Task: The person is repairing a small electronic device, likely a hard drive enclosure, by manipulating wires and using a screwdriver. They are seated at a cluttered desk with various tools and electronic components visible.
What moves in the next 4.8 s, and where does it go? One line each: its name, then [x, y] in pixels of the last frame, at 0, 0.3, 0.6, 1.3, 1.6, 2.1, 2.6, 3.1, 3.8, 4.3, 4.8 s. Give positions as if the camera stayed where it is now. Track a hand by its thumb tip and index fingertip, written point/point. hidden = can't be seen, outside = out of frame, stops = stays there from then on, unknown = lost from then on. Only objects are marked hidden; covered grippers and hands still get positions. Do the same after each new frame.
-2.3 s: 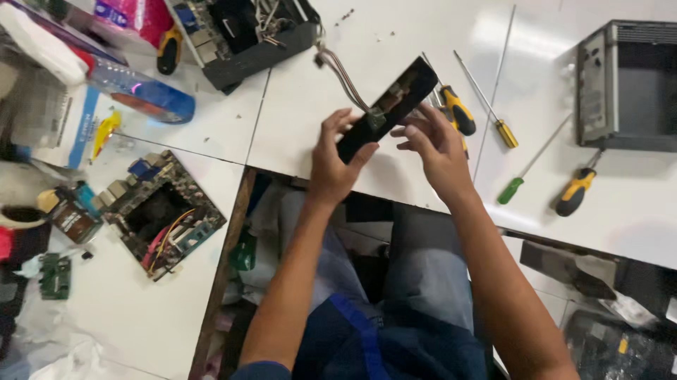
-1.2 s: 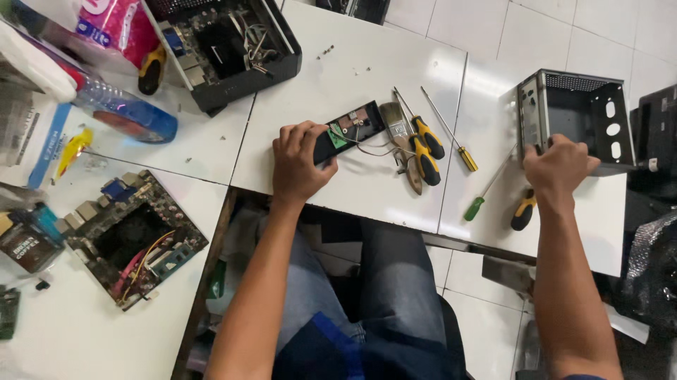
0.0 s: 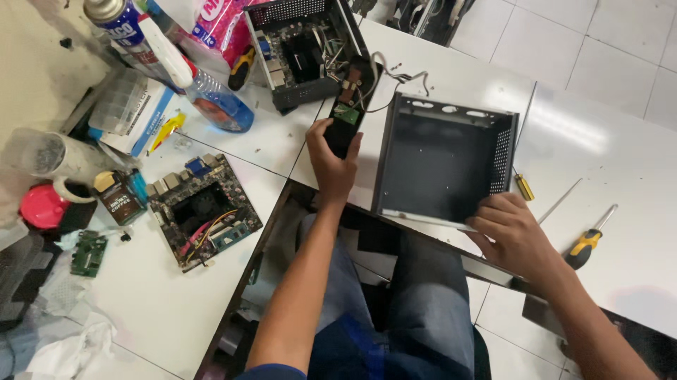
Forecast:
black front panel with circuit board and wires: [350, 106] [357, 107] [365, 102] [429, 85] [426, 101] [412, 116] [406, 128] [394, 135] [397, 72] [372, 119] [374, 111]
empty black metal computer case: [446, 164] [435, 195] [427, 197] [419, 194] stops
left hand: [360, 134]/[331, 119] [365, 135]/[331, 116] [366, 135]/[339, 108] [400, 111]/[412, 72] [402, 117]/[398, 84] [383, 118]/[387, 106] [374, 141]/[380, 129] [403, 141]/[401, 118] [379, 103]/[390, 65] [398, 172]/[351, 106] [367, 158]/[360, 94]
right hand: [464, 230]/[468, 228] [464, 253]/[469, 256] [463, 250]/[466, 250] [458, 134]/[504, 96] [434, 139]/[439, 128] [444, 130]/[444, 131] [443, 124]/[442, 124] [443, 135]/[441, 115] [400, 136]/[403, 136] [413, 142]/[420, 137] [410, 116]/[408, 104]

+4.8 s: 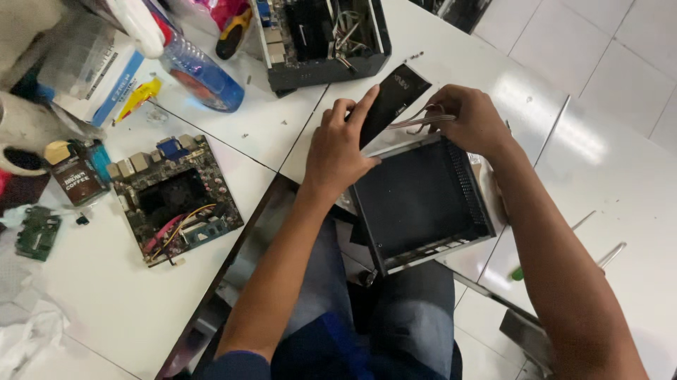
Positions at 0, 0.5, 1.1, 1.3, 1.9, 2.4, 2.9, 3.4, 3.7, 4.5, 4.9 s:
left hand: [372, 160]/[375, 86] [373, 155]/[367, 84] [375, 155]/[370, 91] [367, 150]/[370, 89] [361, 146]/[366, 91] [360, 148]/[364, 96] [374, 149]/[365, 93] [392, 149]/[366, 92] [393, 154]/[369, 93] [386, 158]/[372, 95] [384, 164]/[370, 97]
right hand: [427, 118]/[427, 104] [412, 125]/[404, 113] [395, 130]/[400, 121] [397, 132]/[397, 120] [410, 124]/[414, 100] [384, 136]/[391, 98] [418, 124]/[411, 92] [414, 125]/[393, 98] [400, 143]/[388, 112] [421, 138]/[406, 112] [409, 142]/[411, 135]

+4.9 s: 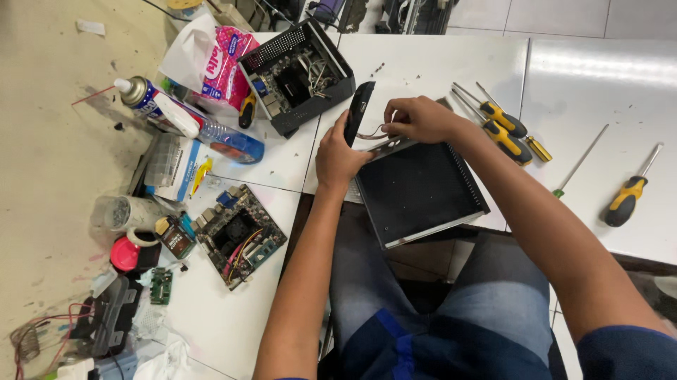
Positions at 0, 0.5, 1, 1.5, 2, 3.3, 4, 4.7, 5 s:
right hand: [385, 131]/[386, 125] [384, 135]/[392, 136] [397, 138]/[388, 138] [394, 140]/[388, 132] [401, 138]/[389, 130] [389, 135]/[390, 116] [391, 135]/[385, 104] [385, 137]/[375, 99] [384, 129]/[376, 103]

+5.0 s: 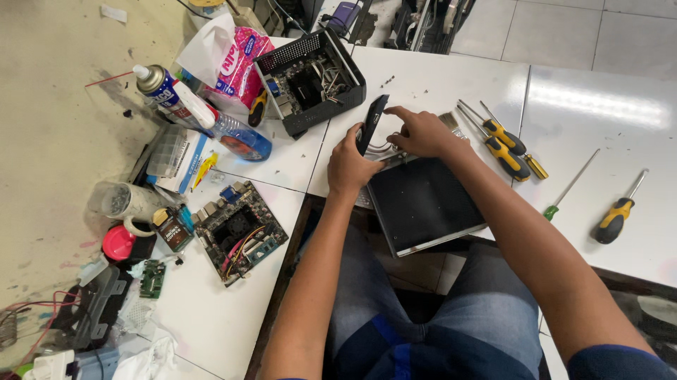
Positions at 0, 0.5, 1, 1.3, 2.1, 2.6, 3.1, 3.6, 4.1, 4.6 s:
black front panel with circuit board and wires: [370, 125] [371, 125] [374, 126] [375, 122] [373, 142] stops
left hand: [391, 161]/[362, 124] [389, 163]/[361, 124] [390, 160]/[364, 122] [391, 164]/[383, 126] [397, 161]/[399, 165] [395, 177]/[394, 170] [399, 188]/[394, 180] [412, 189]/[398, 177] [416, 187]/[400, 176] [415, 184]/[404, 174]
right hand: [392, 138]/[386, 112] [396, 143]/[398, 142] [399, 138]/[391, 131] [396, 139]/[391, 133] [395, 136]/[392, 132] [396, 139]/[391, 136] [402, 132]/[396, 136] [399, 142]/[403, 148] [401, 148]/[406, 148] [407, 148]/[402, 144]

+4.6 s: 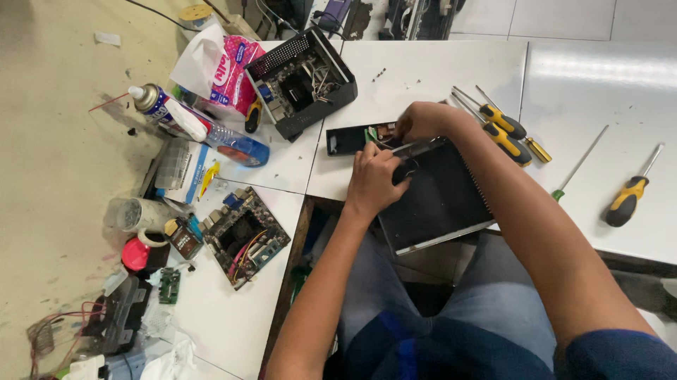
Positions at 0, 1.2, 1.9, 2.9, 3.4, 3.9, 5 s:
left hand: [410, 179]/[398, 169] [407, 181]/[406, 157] [412, 177]/[400, 158] [395, 150]/[402, 142] [398, 155]/[419, 132] [399, 155]/[410, 119] [388, 150]/[397, 141]
right hand: [401, 142]/[396, 138] [411, 146]/[407, 143] [420, 131]/[404, 119] [418, 156]/[416, 154] [421, 165]/[417, 149] [406, 165]/[404, 158] [413, 152]/[422, 151]

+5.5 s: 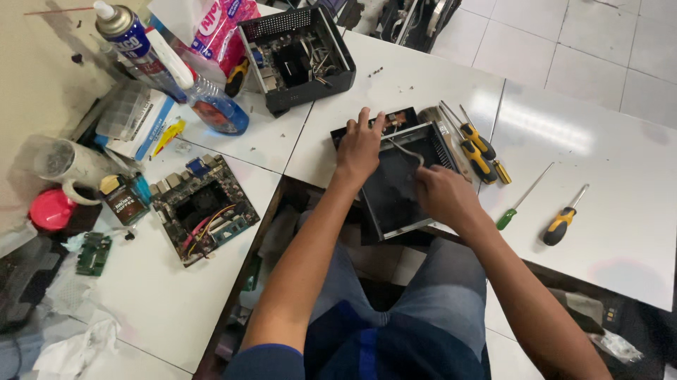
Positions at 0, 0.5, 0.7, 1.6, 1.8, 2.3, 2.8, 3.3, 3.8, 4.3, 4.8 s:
black front panel with circuit board and wires: [374, 129] [375, 134] [378, 135] [388, 136] [388, 133] [390, 132] [392, 133] [395, 142] [383, 138] [388, 130] [388, 128]
empty black metal computer case: [408, 182] [408, 182] [408, 182] [403, 186] [401, 186] [402, 186] [403, 187] [397, 197] [393, 189] [404, 181] [407, 179]
left hand: [366, 146]/[380, 114] [370, 149]/[380, 116] [374, 145]/[382, 120] [381, 135]/[386, 130] [385, 131]/[386, 127] [389, 131]/[390, 127] [388, 141]/[392, 127] [390, 150]/[396, 138] [369, 142]/[367, 133] [364, 137]/[368, 133] [364, 138]/[367, 133]
right hand: [415, 184]/[417, 184] [401, 166]/[418, 146] [399, 170]/[409, 161] [444, 169]/[446, 176] [441, 172]/[444, 176] [440, 171]/[443, 175] [439, 170]/[442, 175] [409, 152]/[404, 135] [410, 145]/[407, 131] [381, 162]/[406, 151] [393, 170]/[399, 169]

